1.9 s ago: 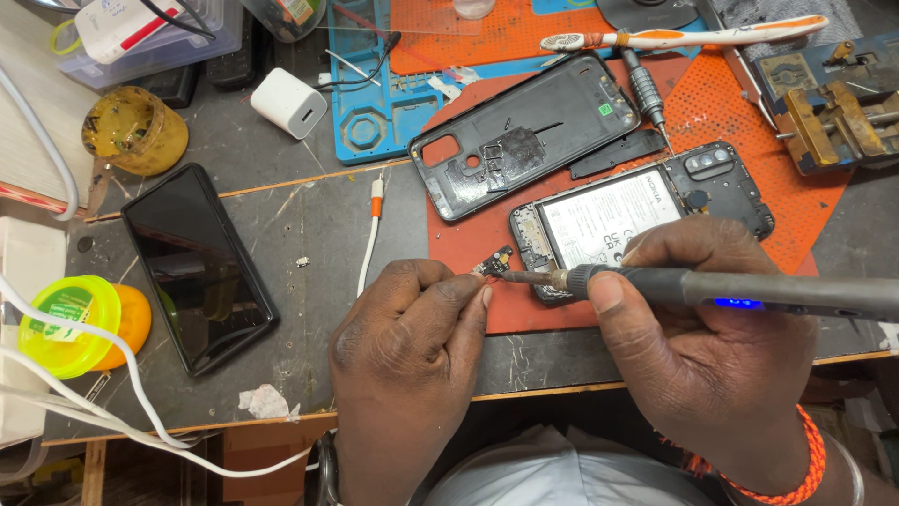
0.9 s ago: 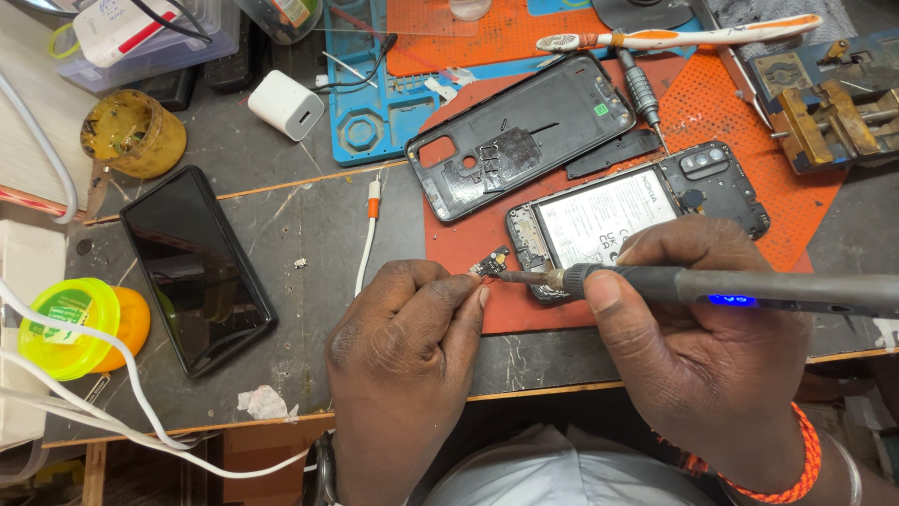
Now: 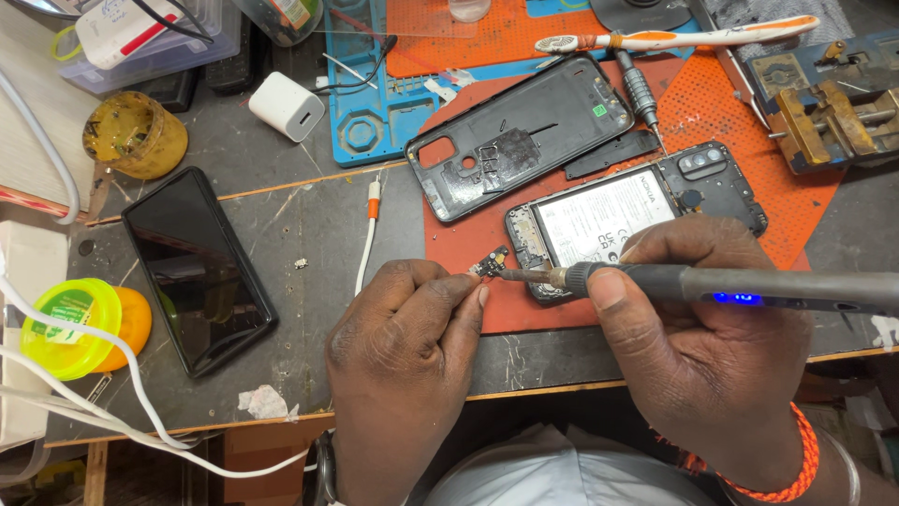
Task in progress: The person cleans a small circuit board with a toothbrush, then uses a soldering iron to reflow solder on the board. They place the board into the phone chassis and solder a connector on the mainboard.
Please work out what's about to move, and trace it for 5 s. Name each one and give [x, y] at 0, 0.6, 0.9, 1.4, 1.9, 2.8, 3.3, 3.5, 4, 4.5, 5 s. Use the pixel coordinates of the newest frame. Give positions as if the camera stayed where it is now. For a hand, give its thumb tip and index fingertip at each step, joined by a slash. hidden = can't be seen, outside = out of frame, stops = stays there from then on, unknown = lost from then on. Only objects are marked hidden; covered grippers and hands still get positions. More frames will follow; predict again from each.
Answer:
grey soldering iron: [700, 284] [698, 285] [700, 285] [699, 281] [700, 283] [698, 290] [675, 274] [664, 277] [685, 240] [708, 275] [697, 284]
right hand: [605, 280]/[622, 289] [608, 280]/[629, 290] [608, 283]/[627, 289] [601, 280]/[618, 291] [605, 282]/[620, 285] [602, 282]/[623, 275] [564, 283]/[594, 276] [549, 293]/[578, 268] [605, 257]/[632, 235] [628, 277]/[664, 250] [610, 285]/[640, 275]

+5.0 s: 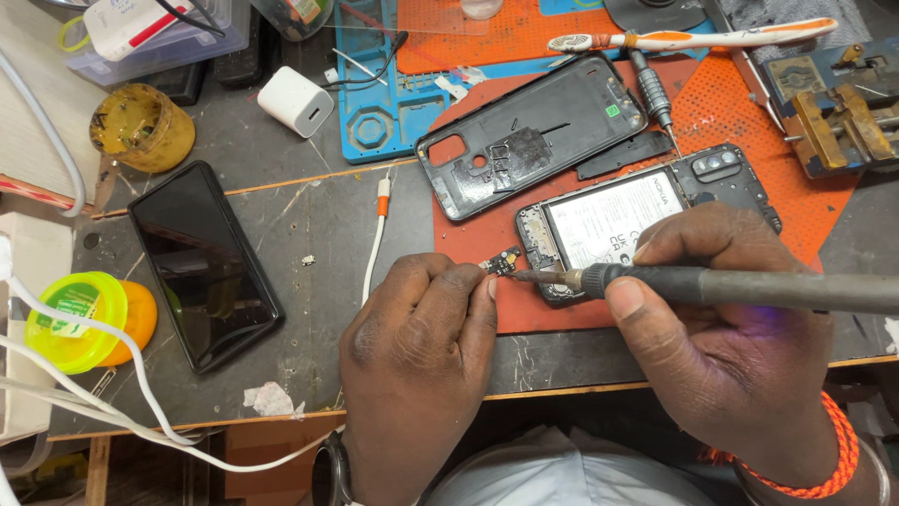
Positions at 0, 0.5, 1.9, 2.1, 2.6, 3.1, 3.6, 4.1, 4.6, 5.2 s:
grey soldering iron: [711, 287] [710, 287] [705, 287] [706, 287] [705, 287] [703, 287] [697, 298] [677, 338] [722, 313] [719, 309]
right hand: [622, 286]/[653, 276] [617, 283]/[651, 269] [612, 284]/[645, 281] [612, 285]/[651, 287] [613, 288]/[649, 283] [613, 288]/[651, 284] [604, 288]/[634, 284] [583, 313]/[616, 293] [656, 292]/[702, 275] [644, 289]/[693, 271]

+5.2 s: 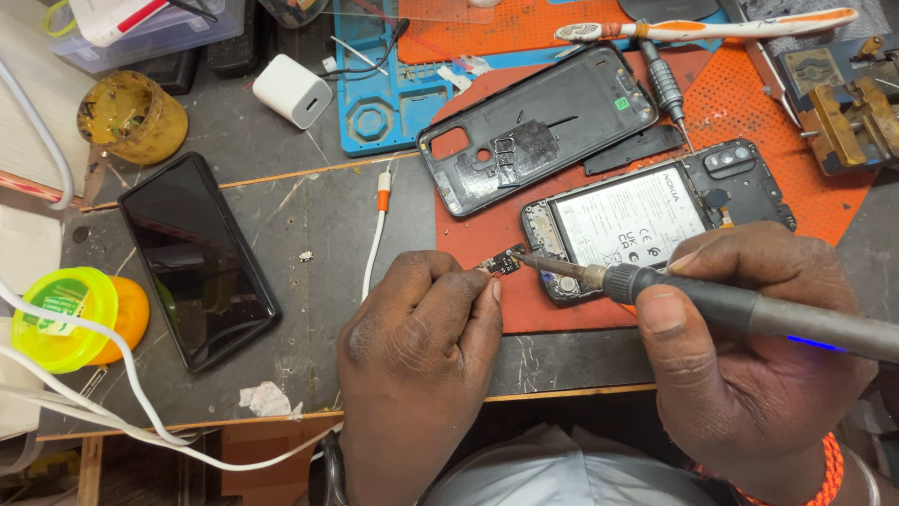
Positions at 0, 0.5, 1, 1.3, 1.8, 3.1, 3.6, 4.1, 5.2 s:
grey soldering iron: [733, 308] [747, 296] [856, 255] outside outside outside outside outside hidden
left hand: [495, 287]/[481, 283] [491, 290]/[477, 280] [501, 288]/[481, 274] [507, 290]/[491, 267] [501, 273]/[479, 255] [501, 268]/[472, 263] [497, 276]/[473, 265] [497, 274]/[472, 261] [499, 291]/[473, 274]
right hand: [655, 287]/[706, 268] [683, 287]/[722, 285] [752, 228]/[811, 187] outside outside outside outside outside [792, 336]/[781, 302]

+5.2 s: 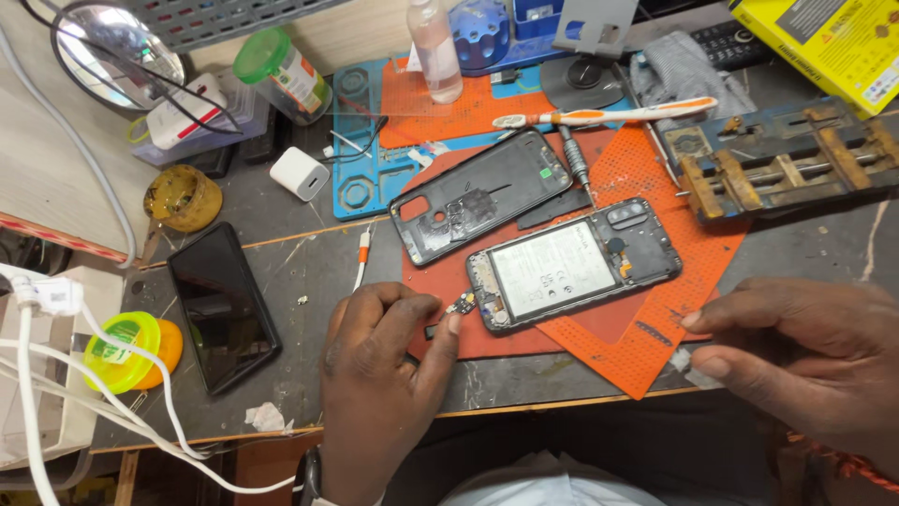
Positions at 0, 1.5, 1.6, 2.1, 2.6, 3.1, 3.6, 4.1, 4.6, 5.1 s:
small black circuit board: [458, 308] [488, 249] [507, 223] [509, 181] [493, 158] [491, 158] [489, 105] [488, 118] [501, 138] [506, 138]
left hand: [453, 320]/[432, 306] [472, 256]/[466, 245] [487, 228]/[484, 219] [484, 192]/[480, 191] [472, 173]/[466, 170] [475, 175]/[468, 175] [485, 112]/[475, 117] [479, 131]/[474, 122] [487, 154]/[487, 110] [485, 159]/[487, 107]
right hand: [706, 359]/[698, 330] [637, 264]/[637, 239] [597, 180]/[604, 161] [510, 90]/[527, 85] [537, 135]/[544, 122] [534, 123]/[532, 104] [553, 96]/[551, 59] [534, 148]/[522, 74] [535, 129]/[528, 116] [540, 128]/[529, 117]

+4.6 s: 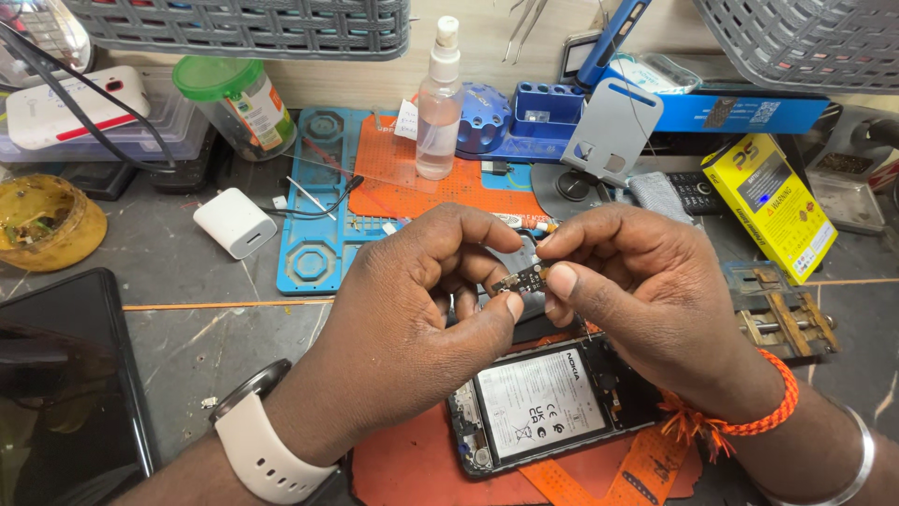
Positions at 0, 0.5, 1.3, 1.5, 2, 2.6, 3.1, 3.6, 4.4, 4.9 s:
small black circuit board: [521, 281] [525, 281] [529, 289] [540, 287] [494, 341] [469, 428] [472, 419] [482, 429] [485, 428] [475, 420]
left hand: [510, 306]/[513, 250] [505, 310]/[510, 243] [511, 284]/[517, 272] [521, 294]/[515, 284] [476, 360]/[474, 340] [454, 432]/[473, 410] [454, 482]/[473, 398] [472, 488]/[475, 408] [477, 497]/[484, 412] [473, 343]/[469, 330]
right hand: [560, 279]/[547, 256] [565, 277]/[547, 257] [564, 284]/[548, 263] [564, 288]/[549, 264] [546, 324]/[533, 293] [534, 344]/[524, 319] [526, 359]/[523, 329] [529, 360]/[527, 329] [529, 356]/[525, 327] [537, 278]/[537, 261]

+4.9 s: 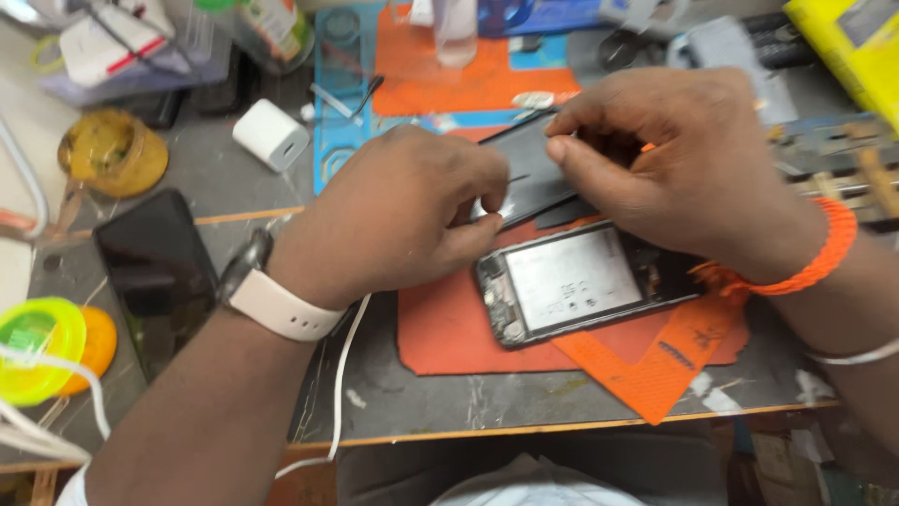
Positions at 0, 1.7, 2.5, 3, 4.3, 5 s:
grey soldering iron: hidden outside [704, 179] [682, 214] [680, 222] [684, 215]
left hand: [490, 223]/[484, 210] [487, 290]/[450, 252] [447, 267]/[395, 250] [458, 310]/[414, 271] stops
right hand: [553, 147]/[555, 130] outside [682, 208]/[668, 172] [672, 250]/[646, 225] [668, 255]/[644, 238] [678, 243]/[658, 219]

